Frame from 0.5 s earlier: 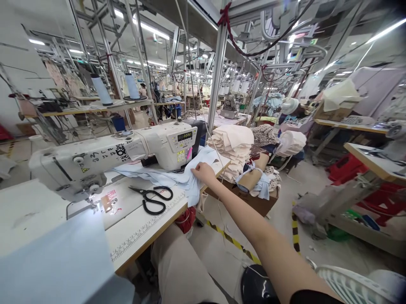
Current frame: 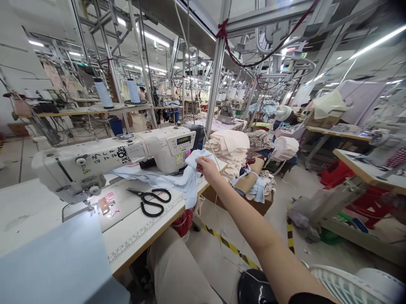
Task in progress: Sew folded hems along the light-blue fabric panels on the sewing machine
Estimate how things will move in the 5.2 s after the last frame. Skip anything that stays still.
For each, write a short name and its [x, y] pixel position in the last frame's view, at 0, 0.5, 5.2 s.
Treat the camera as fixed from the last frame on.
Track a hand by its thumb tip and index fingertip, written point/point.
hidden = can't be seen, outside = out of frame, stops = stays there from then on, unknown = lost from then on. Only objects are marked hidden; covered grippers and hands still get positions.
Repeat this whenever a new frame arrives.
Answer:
light-blue fabric panel: [54, 266] [54, 266] [22, 299]
light-blue fabric strip: [193, 162] outside [91, 263]
right hand: [189, 161]/[188, 164] outside unknown

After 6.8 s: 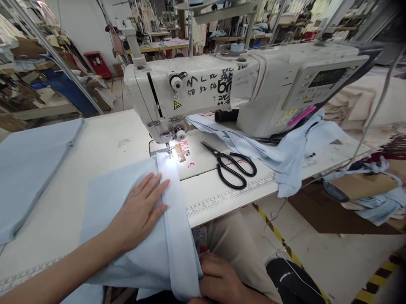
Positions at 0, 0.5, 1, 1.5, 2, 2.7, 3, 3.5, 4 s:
light-blue fabric panel: [124, 228] [120, 224] [119, 215] [125, 204] [125, 226] [122, 246] [120, 248] [123, 244] [125, 247]
light-blue fabric strip: [178, 226] [176, 222] [172, 205] [176, 213] [178, 214] [180, 224] stops
left hand: [164, 204]/[169, 182] [174, 217]/[181, 197] [168, 193]/[175, 177] [170, 204]/[176, 191] outside/[198, 302] outside outside outside outside

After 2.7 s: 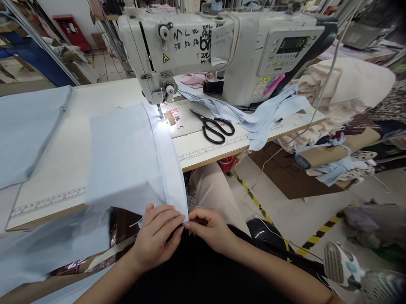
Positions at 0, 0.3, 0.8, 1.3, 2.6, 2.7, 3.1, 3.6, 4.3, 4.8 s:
light-blue fabric panel: [124, 169] [122, 169] [125, 166] [126, 167] [123, 170] [124, 170] [124, 166] [119, 158] [120, 141] [119, 142]
light-blue fabric strip: [169, 160] [169, 161] [170, 159] [171, 159] [166, 169] [166, 169] [166, 164] [164, 158] [161, 143] [161, 144]
left hand: [176, 223]/[184, 218] [178, 221]/[186, 218] [182, 222]/[189, 221] [180, 222]/[189, 221] [149, 161]/[147, 143] [149, 161]/[148, 143] [157, 151]/[161, 143] [159, 156]/[163, 141] [157, 146]/[163, 136] [158, 153]/[165, 143]
right hand: [183, 224]/[185, 228] [187, 222]/[183, 229] [187, 221]/[186, 229] [193, 215]/[189, 228] [183, 221]/[178, 225] [183, 221]/[178, 225] [177, 217]/[177, 219] [172, 199]/[172, 204] [169, 174]/[170, 181] [170, 178]/[170, 183]

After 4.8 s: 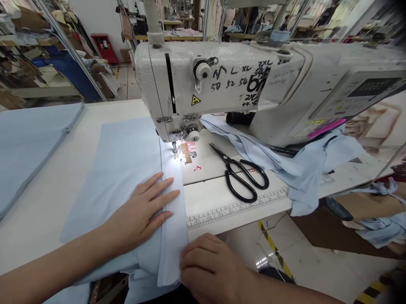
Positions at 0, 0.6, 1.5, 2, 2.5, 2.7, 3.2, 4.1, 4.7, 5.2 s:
light-blue fabric panel: [117, 198] [114, 191] [119, 175] [121, 158] [121, 159] [120, 158] [122, 160] [121, 147] [117, 145] [108, 152]
light-blue fabric strip: [174, 198] [172, 181] [168, 158] [166, 151] [163, 146] [164, 147] [164, 147] [155, 128] [154, 127] [147, 126]
left hand: [168, 210]/[179, 194] [168, 205]/[179, 188] [167, 181]/[173, 163] [166, 164]/[169, 150] [166, 179]/[177, 175] [165, 178]/[176, 176] [165, 181]/[177, 177] [159, 163]/[169, 154] [156, 160]/[164, 153] [150, 158]/[156, 162]
right hand: [183, 276]/[182, 282] [185, 256]/[178, 260] [179, 195]/[177, 202] [176, 173]/[177, 180] [185, 172]/[175, 171] [189, 171]/[178, 171] [188, 178]/[179, 179] [183, 168]/[178, 160] [185, 166]/[179, 159] [177, 177]/[171, 179]

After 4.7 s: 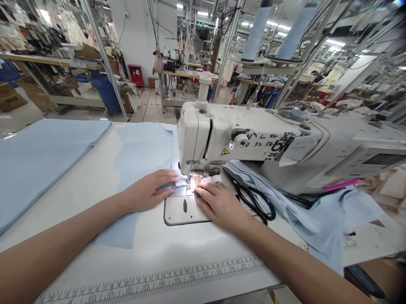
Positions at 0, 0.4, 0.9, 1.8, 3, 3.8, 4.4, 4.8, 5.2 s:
light-blue fabric panel: [140, 169] [129, 175] [52, 206] [97, 184] [114, 181] [113, 181] [109, 182] [110, 179] [100, 181]
light-blue fabric strip: [175, 156] [170, 155] [77, 225] [133, 203] [120, 199] [120, 200] [115, 199] [114, 192] [104, 194]
left hand: [171, 189]/[179, 182] [167, 187]/[171, 191] unknown
right hand: [199, 200]/[193, 191] [193, 214]/[185, 215] [109, 263]/[128, 212] [190, 224]/[188, 199] [193, 217]/[191, 193] [195, 213]/[192, 191] [198, 220]/[192, 205] [194, 214]/[191, 193] [210, 205]/[205, 192]

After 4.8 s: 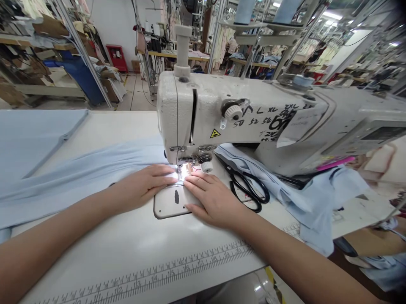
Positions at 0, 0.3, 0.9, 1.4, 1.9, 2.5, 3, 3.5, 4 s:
light-blue fabric panel: [82, 176] [70, 180] [25, 203] outside hidden hidden hidden hidden hidden
light-blue fabric strip: [89, 191] [78, 193] [34, 221] outside hidden hidden hidden hidden hidden
black scissors: [243, 182] [243, 182] [242, 195] [241, 219] outside outside hidden hidden outside
right hand: [186, 206]/[182, 184] [202, 195]/[196, 181] [252, 204]/[242, 193] [247, 233]/[252, 236] outside unknown

